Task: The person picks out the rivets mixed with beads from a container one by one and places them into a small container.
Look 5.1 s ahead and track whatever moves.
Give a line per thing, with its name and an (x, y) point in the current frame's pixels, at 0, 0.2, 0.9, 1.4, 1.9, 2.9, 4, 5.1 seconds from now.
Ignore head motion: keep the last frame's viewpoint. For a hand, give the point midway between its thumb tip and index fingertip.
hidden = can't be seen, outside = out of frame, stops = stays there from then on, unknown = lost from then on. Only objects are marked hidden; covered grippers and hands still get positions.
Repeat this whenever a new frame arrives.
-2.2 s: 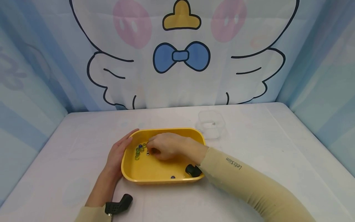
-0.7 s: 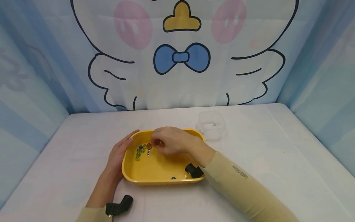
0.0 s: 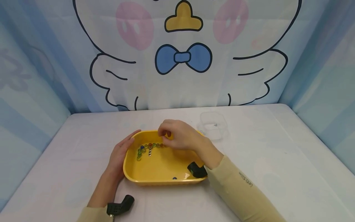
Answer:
small silver rivet: (162, 138) (164, 135) (170, 126) (179, 121) (191, 118) (207, 117) hidden hidden
right hand: (163, 137) (164, 135) (171, 125) (181, 122) (193, 118) (209, 117) (201, 114) (182, 117)

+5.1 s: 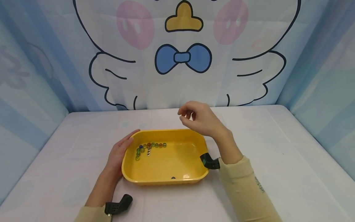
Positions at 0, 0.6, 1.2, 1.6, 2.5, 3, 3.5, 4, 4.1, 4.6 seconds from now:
right hand: (181, 117) (173, 121) (164, 129) (162, 136) (155, 149) (151, 151) (150, 153) (151, 156) (151, 156) (153, 158)

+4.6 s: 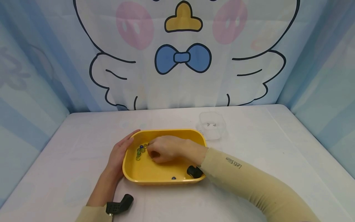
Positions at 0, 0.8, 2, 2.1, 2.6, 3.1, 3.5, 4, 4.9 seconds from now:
small silver rivet: hidden hidden (159, 139) (160, 139) (161, 136) (163, 133) (167, 127) (173, 122) (190, 114)
right hand: (153, 158) (155, 154) (161, 140) (161, 139) (163, 135) (165, 133) (169, 127) (175, 123) (191, 115)

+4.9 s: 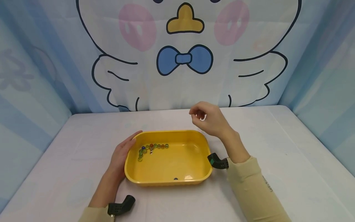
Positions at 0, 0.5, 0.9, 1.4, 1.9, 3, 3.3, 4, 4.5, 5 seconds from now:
small silver rivet: (191, 115) (200, 115) (206, 117) (209, 117) (208, 116) hidden hidden hidden hidden (217, 126)
right hand: (193, 116) (202, 116) (208, 117) (211, 117) (209, 117) (199, 113) (193, 115) (182, 119) (173, 123) (166, 129)

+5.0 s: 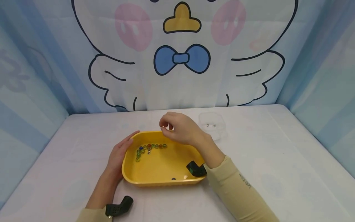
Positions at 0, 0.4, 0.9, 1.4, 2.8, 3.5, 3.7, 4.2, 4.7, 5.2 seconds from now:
right hand: (164, 129) (162, 133) (160, 137) (157, 144) (150, 151) (150, 153) (150, 155) (152, 157) (154, 157) (154, 153)

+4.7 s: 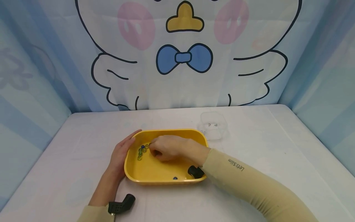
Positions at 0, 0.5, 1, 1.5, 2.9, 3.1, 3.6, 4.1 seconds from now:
small silver rivet: hidden hidden (154, 143) (160, 137) (173, 121) (176, 121) (184, 118) (193, 115)
right hand: (156, 156) (156, 152) (157, 143) (161, 137) (175, 122) (178, 122) (186, 119) (195, 115)

